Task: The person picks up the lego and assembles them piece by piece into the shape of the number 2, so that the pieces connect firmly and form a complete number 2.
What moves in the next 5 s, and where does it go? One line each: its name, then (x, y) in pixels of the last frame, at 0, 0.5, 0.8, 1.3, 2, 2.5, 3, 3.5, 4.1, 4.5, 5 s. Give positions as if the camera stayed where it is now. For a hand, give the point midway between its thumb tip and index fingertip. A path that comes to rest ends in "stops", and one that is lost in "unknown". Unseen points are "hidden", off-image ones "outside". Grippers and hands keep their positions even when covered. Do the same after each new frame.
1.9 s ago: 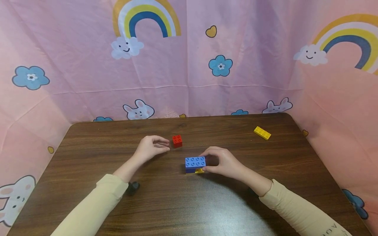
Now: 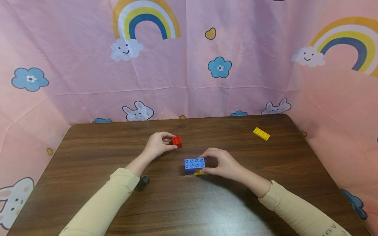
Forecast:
red square lego brick: (177, 142) (176, 142) (176, 141) (177, 142) (181, 142) (189, 145) (194, 149) (198, 155) (200, 157) stops
left hand: (170, 142) (170, 142) (169, 141) (170, 141) (174, 142) (182, 145) (187, 149) (192, 154) (193, 157) stops

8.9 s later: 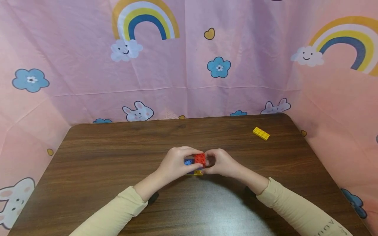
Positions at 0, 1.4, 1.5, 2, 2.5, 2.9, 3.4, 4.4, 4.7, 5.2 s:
right hand: (196, 167) (195, 167) (195, 167) (196, 167) (196, 167) (195, 167) (195, 167) (200, 160) (204, 150) (213, 138)

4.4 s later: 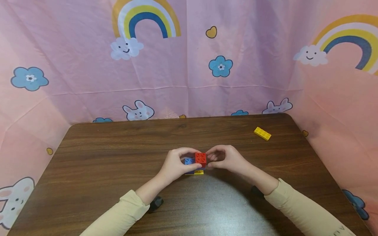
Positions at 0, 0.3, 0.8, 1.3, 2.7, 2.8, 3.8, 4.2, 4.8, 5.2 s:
right hand: (201, 160) (205, 150) (214, 138) (224, 129) (256, 119) (258, 120) (258, 127) (258, 130) (257, 133) (257, 134)

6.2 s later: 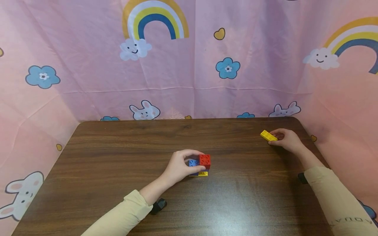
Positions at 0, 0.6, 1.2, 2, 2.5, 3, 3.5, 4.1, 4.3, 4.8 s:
flat yellow lego plate: (269, 136) (269, 136) (264, 134) (252, 134) (246, 136) (240, 139) (235, 141) (229, 142) (227, 143) (222, 145)
right hand: (264, 138) (264, 137) (258, 135) (248, 135) (241, 137) (235, 141) (230, 142) (224, 143) (222, 144) (217, 146)

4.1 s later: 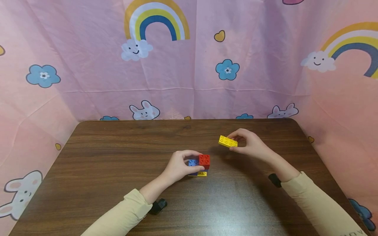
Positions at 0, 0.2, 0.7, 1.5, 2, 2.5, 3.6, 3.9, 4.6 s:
flat yellow lego plate: (228, 142) (226, 144) (221, 145) (214, 148) (209, 150) (203, 154) (200, 158) stops
right hand: (223, 144) (221, 144) (216, 147) (209, 149) (205, 152) (198, 156) (195, 160) stops

